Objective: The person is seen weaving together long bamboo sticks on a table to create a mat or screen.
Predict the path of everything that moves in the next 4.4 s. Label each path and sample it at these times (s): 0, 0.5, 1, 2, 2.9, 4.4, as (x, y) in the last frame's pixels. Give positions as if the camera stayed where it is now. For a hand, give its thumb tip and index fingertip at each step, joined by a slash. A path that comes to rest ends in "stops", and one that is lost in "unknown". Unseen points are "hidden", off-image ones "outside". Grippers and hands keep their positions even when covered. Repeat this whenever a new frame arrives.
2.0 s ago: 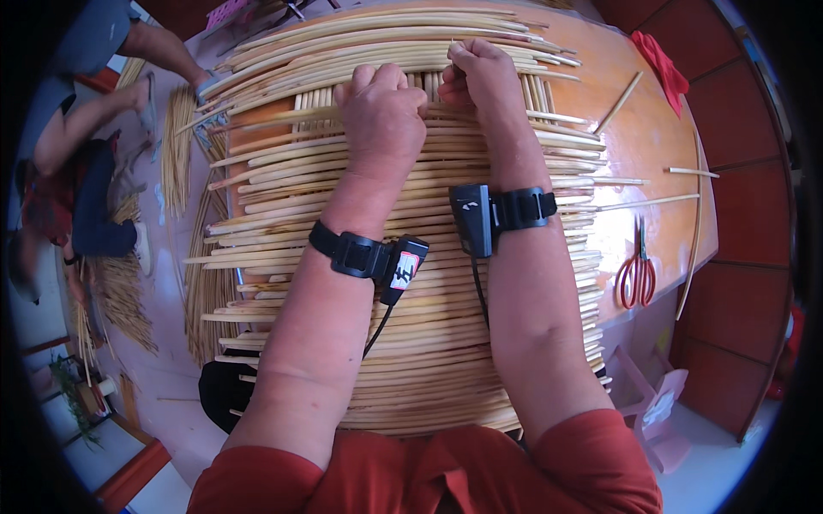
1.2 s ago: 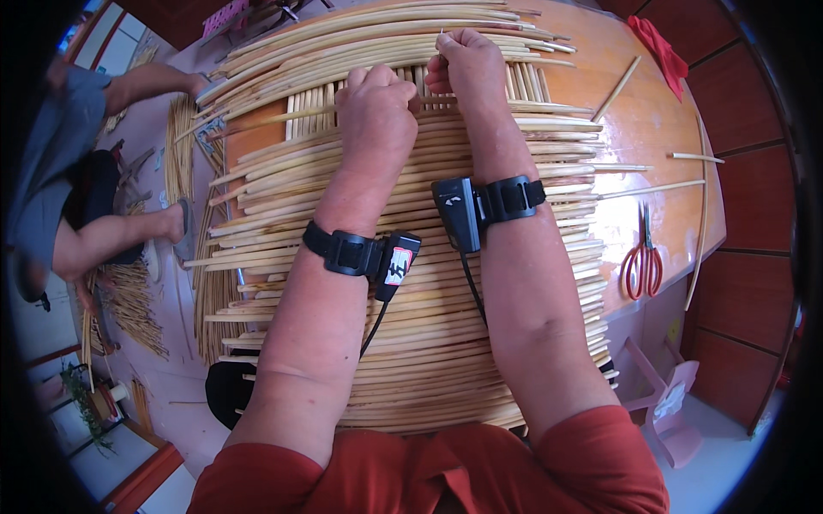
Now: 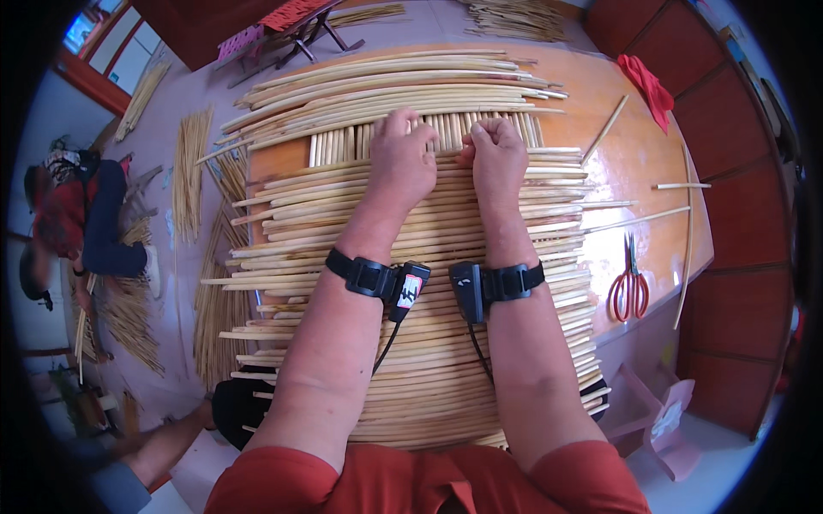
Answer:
long bamboo stick: hidden (392, 123) (406, 144) (435, 148) (433, 148) (430, 155)
left hand: (419, 145)/(425, 132) (375, 134)/(381, 124) (416, 140)/(420, 141) (416, 138)/(417, 133) (424, 151)/(421, 146) (387, 125)/(377, 99)
right hand: (476, 123)/(472, 130) (463, 123)/(460, 127) (474, 125)/(472, 124) (466, 125)/(464, 123) (462, 139)/(466, 144) (459, 144)/(461, 146)

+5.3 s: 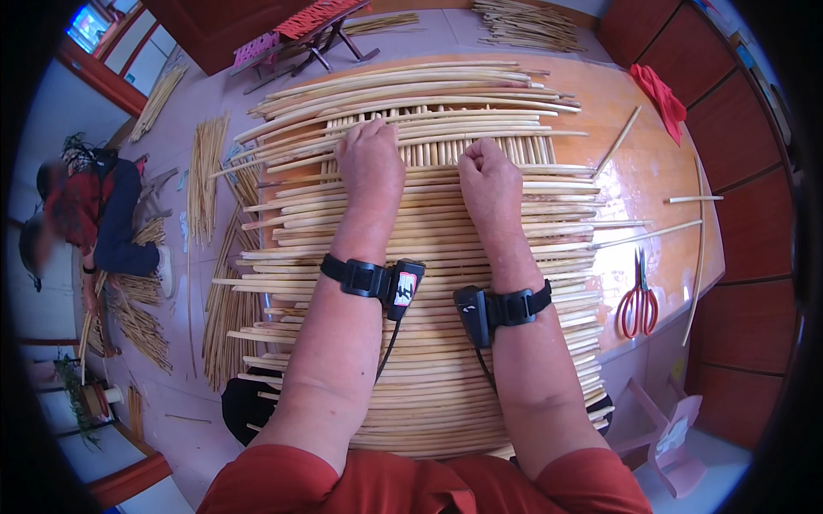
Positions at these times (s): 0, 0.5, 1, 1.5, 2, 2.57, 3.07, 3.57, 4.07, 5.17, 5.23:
long bamboo stick: (424, 139) (429, 150) (432, 157) (434, 161) (438, 156) (436, 169) (436, 169) (436, 169) (436, 169) hidden hidden
long bamboo stick: (405, 131) (411, 143) (410, 127) (422, 140) (418, 127) (423, 148) (420, 146) (419, 145) (418, 146) (435, 145) (435, 145)
left hand: (388, 141)/(393, 130) (394, 127)/(398, 124) (407, 141)/(411, 136) (405, 144)/(405, 142) (426, 153)/(424, 150) (422, 149)/(424, 147) (423, 148)/(423, 146) (423, 147)/(424, 144) (424, 145)/(424, 144) (440, 148)/(441, 143) (440, 149)/(442, 143)

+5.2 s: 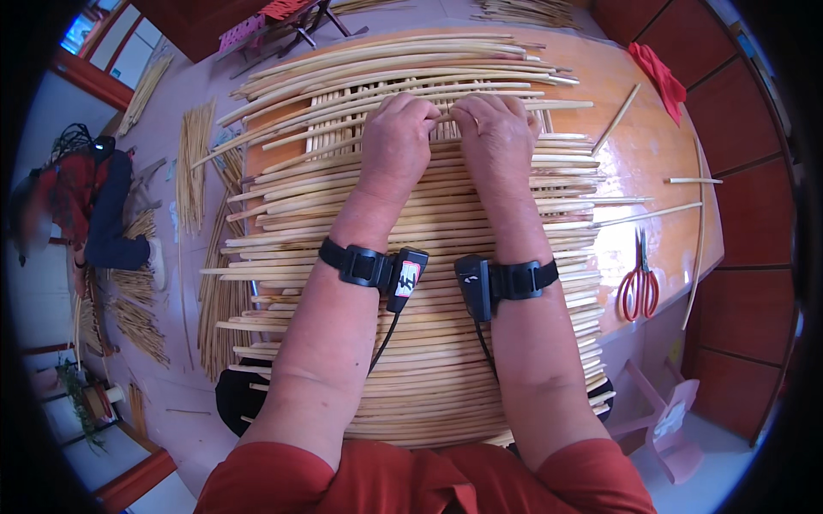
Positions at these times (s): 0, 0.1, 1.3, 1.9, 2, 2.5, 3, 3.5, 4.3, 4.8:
long bamboo stick: (427, 118) (428, 118) (433, 137) (434, 135) (432, 138) (431, 138) hidden hidden hidden hidden
long bamboo stick: (431, 109) (431, 109) (431, 109) (431, 109) (431, 109) (432, 106) (418, 121) (409, 120) (412, 117) (420, 114)
thin threaded needle: hidden hidden (481, 86) (459, 95) hidden hidden hidden hidden hidden hidden
left hand: (433, 122)/(434, 116) (433, 123)/(435, 116) (425, 132)/(433, 133) (426, 133)/(438, 129) (424, 132)/(437, 130) (407, 121)/(415, 105) (413, 119)/(422, 116) (404, 120)/(410, 115) (412, 118)/(416, 112) (414, 116)/(421, 109)
right hand: (459, 114)/(463, 113) (457, 116)/(461, 115) (482, 84)/(472, 93) (459, 96)/(458, 103) (450, 94)/(451, 102) (448, 103)/(449, 108) (477, 113)/(484, 120) (449, 130)/(446, 137) (453, 133)/(449, 137) (455, 124)/(450, 128)

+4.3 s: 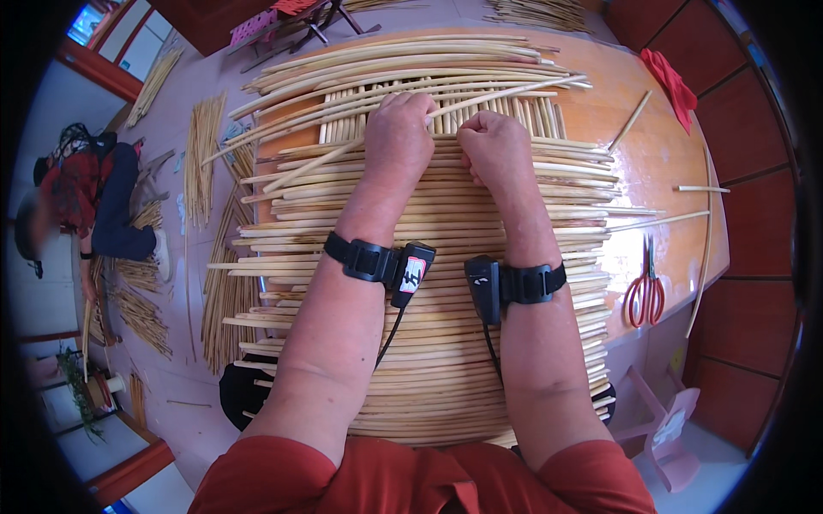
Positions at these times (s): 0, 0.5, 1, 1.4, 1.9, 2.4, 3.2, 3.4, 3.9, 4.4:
long bamboo stick: (427, 117) (435, 114) (434, 112) (446, 119) (448, 112) (468, 124) (458, 129) (464, 129) (444, 136) (444, 136)
thin threaded needle: hidden hidden hidden hidden hidden (486, 87) (483, 90) (482, 90) (446, 96) hidden
left hand: (425, 117)/(430, 112) (428, 116)/(435, 109) (431, 110)/(430, 110) (445, 116)/(443, 117) (447, 115)/(449, 111) (454, 125)/(463, 123) (458, 125)/(465, 116) (468, 123)/(471, 114) (450, 107)/(448, 114) (420, 101)/(423, 93)
right hand: (467, 134)/(462, 138) (469, 125)/(464, 129) (464, 122)/(459, 125) (466, 118)/(466, 120) (470, 107)/(474, 109) (488, 89)/(488, 95) (498, 88)/(491, 94) (485, 92)/(484, 93) (468, 120)/(465, 114) (463, 122)/(459, 117)

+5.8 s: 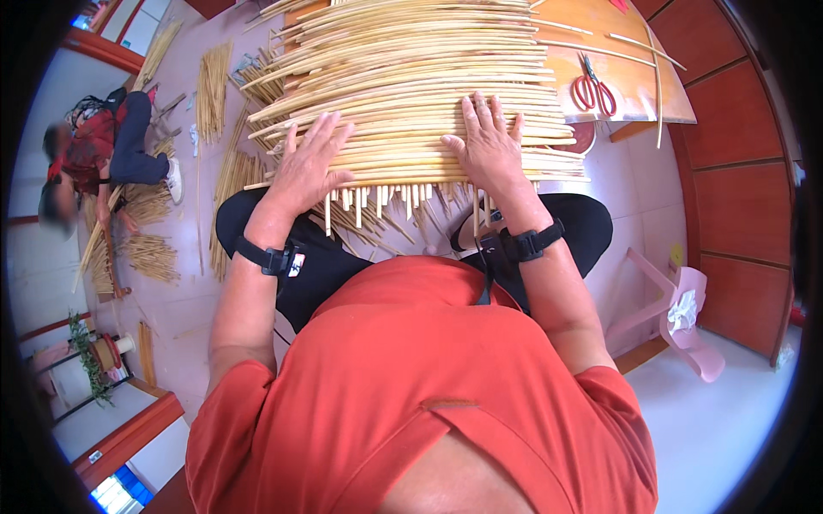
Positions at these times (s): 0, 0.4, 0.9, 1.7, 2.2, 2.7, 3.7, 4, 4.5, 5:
woven bamboo stick mat: (411, 84) (415, 92) (413, 84) (410, 67) (415, 72) (413, 79) (401, 72) stops
left hand: (360, 167)/(353, 115) (391, 125)/(377, 89) (388, 116)/(373, 82) (448, 46)/(424, 20) (434, 2)/outside (436, 3)/outside (436, 6)/outside (439, 7)/outside stops
right hand: (449, 130)/(469, 94) (440, 121)/(459, 85) (438, 111)/(455, 77) (436, 124)/(456, 87) (433, 134)/(454, 97) (470, 61)/(470, 37) outside outside outside outside

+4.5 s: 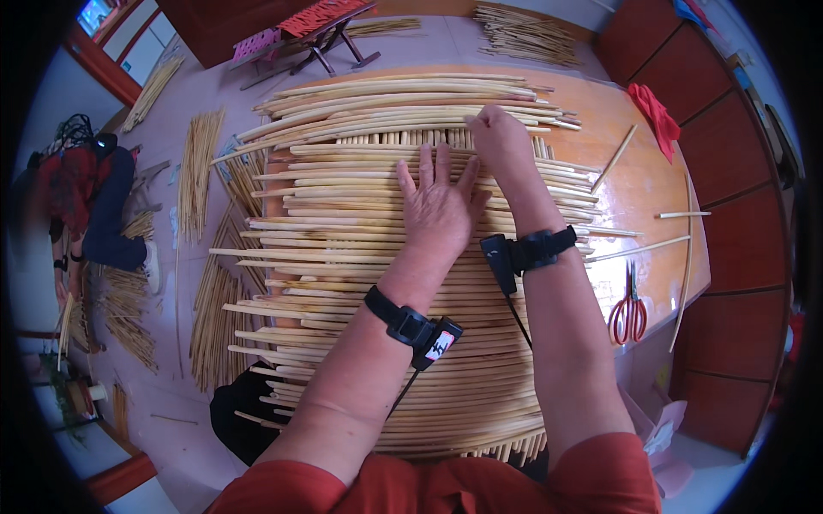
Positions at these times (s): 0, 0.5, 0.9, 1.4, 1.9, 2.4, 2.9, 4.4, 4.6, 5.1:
long bamboo stick: hidden hidden hidden hidden hidden hidden hidden (415, 115) (431, 101) (424, 121)
left hand: (482, 192)/(473, 156) (482, 190)/(474, 153) (478, 191)/(469, 153) (473, 189)/(466, 154) (395, 141)/(396, 130) (416, 135)/(418, 131) (421, 138)/(423, 134) (398, 119)/(394, 113) (407, 118)/(406, 113) (414, 136)/(415, 132)
right hand: (468, 122)/(472, 128) (465, 124)/(464, 132) (468, 122)/(465, 128) (482, 136)/(481, 137) (472, 137)/(471, 140) (465, 138)/(466, 140) (484, 136)/(481, 139) (478, 140)/(479, 141) stops

